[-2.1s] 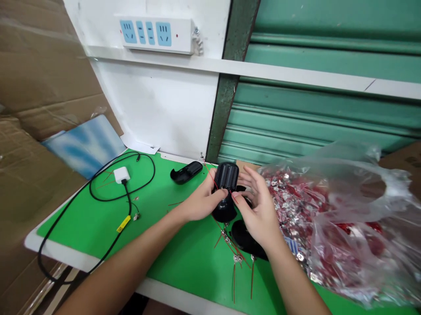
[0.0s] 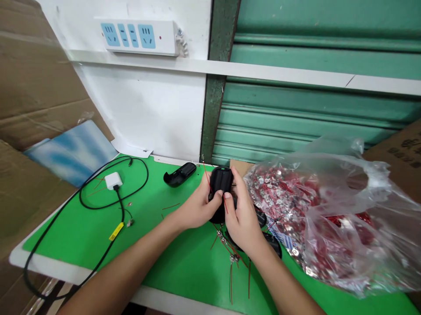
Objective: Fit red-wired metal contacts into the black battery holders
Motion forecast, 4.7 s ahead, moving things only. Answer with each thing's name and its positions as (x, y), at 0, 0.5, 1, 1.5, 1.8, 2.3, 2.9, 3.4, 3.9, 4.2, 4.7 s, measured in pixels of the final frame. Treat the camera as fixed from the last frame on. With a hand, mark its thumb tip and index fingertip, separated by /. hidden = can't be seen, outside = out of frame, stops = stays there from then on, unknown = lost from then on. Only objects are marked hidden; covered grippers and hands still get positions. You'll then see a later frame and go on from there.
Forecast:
left hand: (224, 190)/(224, 180) (226, 191)/(223, 181) (226, 190)/(225, 177) (228, 192)/(226, 179) (221, 200)/(225, 183) (227, 199)/(227, 180) (230, 197)/(228, 179) (229, 197)/(227, 182) (220, 205)/(228, 184) (221, 201)/(231, 181) (222, 198)/(229, 179)

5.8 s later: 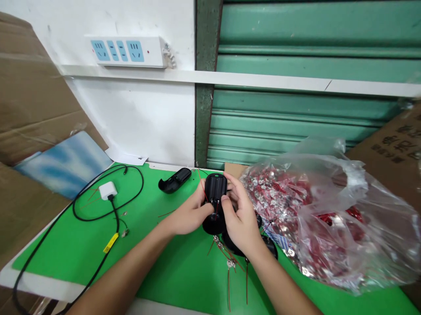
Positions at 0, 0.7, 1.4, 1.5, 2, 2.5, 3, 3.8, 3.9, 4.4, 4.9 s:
left hand: (218, 206)/(222, 186) (216, 212)/(221, 191) (216, 213)/(221, 192) (216, 213)/(221, 192) (215, 211)/(219, 195) (213, 206)/(220, 193) (215, 205)/(221, 192) (214, 206)/(224, 190) (214, 204)/(222, 191) (213, 206)/(221, 192) (213, 206)/(220, 194)

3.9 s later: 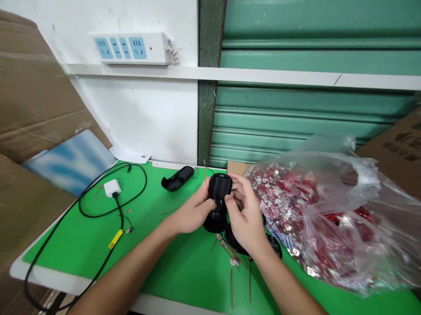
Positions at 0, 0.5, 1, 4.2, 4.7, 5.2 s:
right hand: (227, 194)/(226, 176) (228, 194)/(226, 176) (228, 194)/(227, 175) (215, 193)/(221, 183) (255, 175)/(257, 170) (274, 171)/(266, 166)

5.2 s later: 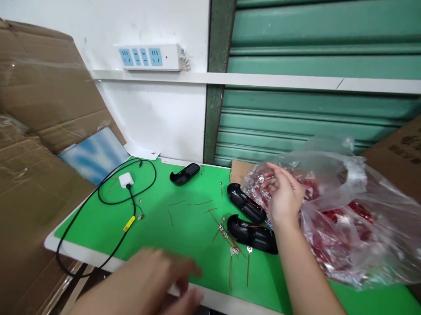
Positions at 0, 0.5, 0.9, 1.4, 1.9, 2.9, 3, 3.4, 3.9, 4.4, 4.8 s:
black battery holder: (246, 203) (246, 203) (228, 177) (230, 186) (222, 199) (220, 192) stops
red-wired metal contact: hidden hidden (238, 172) (238, 179) (232, 187) (226, 185) stops
right hand: (275, 168)/(268, 164) (290, 168)/(276, 164) (272, 168)/(269, 173) (242, 176)/(244, 173) (237, 177)/(236, 175) (240, 174)/(241, 174) stops

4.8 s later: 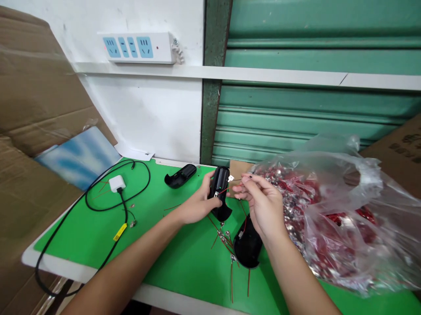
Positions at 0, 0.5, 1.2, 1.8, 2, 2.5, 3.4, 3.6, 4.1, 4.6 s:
left hand: (223, 203)/(220, 171) (226, 201)/(222, 171) (223, 203)/(227, 178) (220, 200)/(229, 182) (220, 199)/(231, 184) (222, 200)/(228, 181) (222, 193)/(231, 175) (223, 200)/(231, 176) (217, 190)/(222, 173) (219, 194)/(223, 172)
right hand: (240, 177)/(242, 177) (241, 177)/(243, 177) (239, 177)/(240, 177) (239, 179)/(240, 177) (240, 178)/(241, 177) (240, 179)/(240, 177) (234, 189)/(231, 179) (230, 184)/(232, 182) (226, 189)/(223, 188) (224, 192)/(219, 182)

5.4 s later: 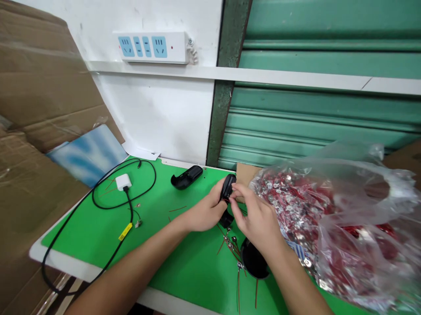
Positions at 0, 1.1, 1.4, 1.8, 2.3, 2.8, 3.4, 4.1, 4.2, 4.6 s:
black battery holder: (227, 199) (227, 200) (227, 199) (227, 198) (228, 195) (230, 197) (231, 199) (232, 199) (232, 199) (216, 186)
red-wired metal contact: (229, 200) (228, 200) (228, 200) (227, 201) (227, 200) (230, 205) (234, 215) (230, 216) (229, 216) (218, 197)
left hand: (229, 201)/(236, 178) (228, 202)/(234, 178) (227, 201)/(231, 178) (227, 201)/(231, 176) (228, 204)/(232, 177) (226, 197)/(233, 182) (230, 195)/(237, 187) (230, 195)/(235, 188) (231, 196)/(236, 186) (217, 177)/(221, 169)
right hand: (235, 198)/(228, 185) (234, 198)/(229, 189) (233, 197)/(229, 192) (233, 197)/(229, 195) (233, 198)/(228, 195) (239, 194)/(246, 178) (235, 199)/(239, 170) (231, 199)/(237, 174) (232, 198)/(237, 174) (243, 189)/(250, 170)

